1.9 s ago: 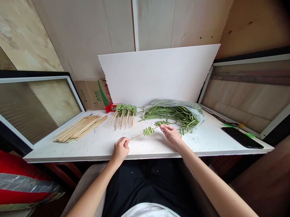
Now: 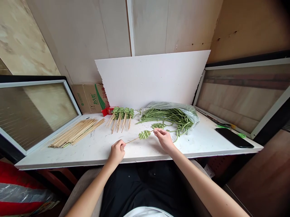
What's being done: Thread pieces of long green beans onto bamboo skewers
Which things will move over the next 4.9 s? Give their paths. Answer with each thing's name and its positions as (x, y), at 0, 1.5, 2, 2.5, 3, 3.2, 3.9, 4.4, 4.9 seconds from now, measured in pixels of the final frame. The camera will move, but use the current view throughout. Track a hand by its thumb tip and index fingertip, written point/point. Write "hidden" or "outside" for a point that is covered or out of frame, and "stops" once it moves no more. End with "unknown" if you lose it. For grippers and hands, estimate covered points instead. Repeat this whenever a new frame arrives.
bamboo skewer with green bean pieces: (141, 136) (141, 137) (141, 137) (139, 134) (137, 132) (137, 131) (140, 134) stops
short green bean piece: (154, 130) (150, 132) (148, 134) (148, 131) hidden hidden hidden hidden hidden
short green bean piece: hidden hidden hidden hidden (149, 133) (149, 133) (157, 127) (156, 128) (155, 129)
right hand: (155, 130)/(154, 130) (150, 133)/(151, 135) (149, 133)/(151, 136) (152, 129)/(150, 129) (146, 133)/(145, 132) (146, 132)/(145, 134) (159, 127)/(156, 128) (158, 129)/(157, 130) (157, 129)/(155, 131)

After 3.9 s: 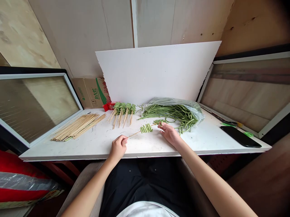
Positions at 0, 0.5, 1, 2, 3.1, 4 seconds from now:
short green bean piece: (159, 124) (159, 125) (158, 125) (157, 126) (157, 127) (152, 130)
right hand: (162, 123)/(159, 124) (161, 125)/(159, 127) (159, 126)/(158, 128) (159, 126)/(157, 127) (158, 126)/(157, 128) (153, 128)/(153, 131)

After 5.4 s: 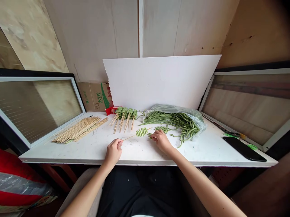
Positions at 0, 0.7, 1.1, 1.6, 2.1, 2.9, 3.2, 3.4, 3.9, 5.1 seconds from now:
bamboo skewer with green bean pieces: (138, 134) (141, 137) (140, 137) (140, 138) (140, 139) (140, 139) (141, 139) (141, 140) (136, 133) (141, 138)
short green bean piece: (150, 136) (158, 133) (157, 133) (156, 133) (156, 134) (155, 135) (155, 136) (151, 136) (146, 129) hidden
right hand: (154, 137)/(150, 138) (159, 134)/(158, 135) (158, 134)/(158, 135) (158, 134)/(156, 134) (157, 135)/(156, 136) (156, 136)/(155, 137) (155, 136)/(156, 139) (153, 139)/(153, 140) (155, 134)/(154, 131) (159, 134)/(159, 137)

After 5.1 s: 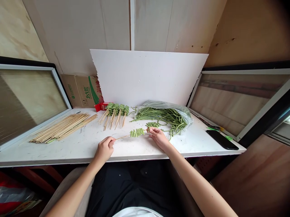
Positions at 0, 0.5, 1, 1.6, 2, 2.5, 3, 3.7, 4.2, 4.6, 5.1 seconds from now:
short green bean piece: (149, 130) (148, 129) (147, 129) (147, 129) (147, 129) (145, 132) (142, 128) hidden hidden hidden hidden
right hand: (150, 130)/(150, 132) (150, 129)/(149, 132) (149, 129)/(148, 131) (148, 131)/(147, 132) (149, 130)/(148, 133) (147, 132)/(147, 134) (150, 126)/(146, 129) (144, 128)/(142, 129) (149, 129)/(147, 130) stops

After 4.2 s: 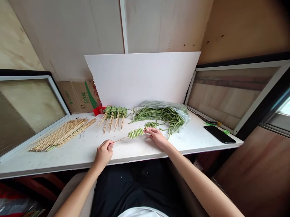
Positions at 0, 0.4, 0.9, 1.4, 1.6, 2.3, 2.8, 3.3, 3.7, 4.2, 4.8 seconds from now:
right hand: (147, 130)/(145, 130) (148, 130)/(146, 130) (148, 130)/(146, 130) (147, 132)/(147, 133) (147, 131)/(146, 132) (147, 132)/(146, 133) (147, 133)/(146, 135) (147, 134)/(146, 135) (145, 135)/(146, 136) (151, 125)/(147, 127) (141, 129)/(141, 131)

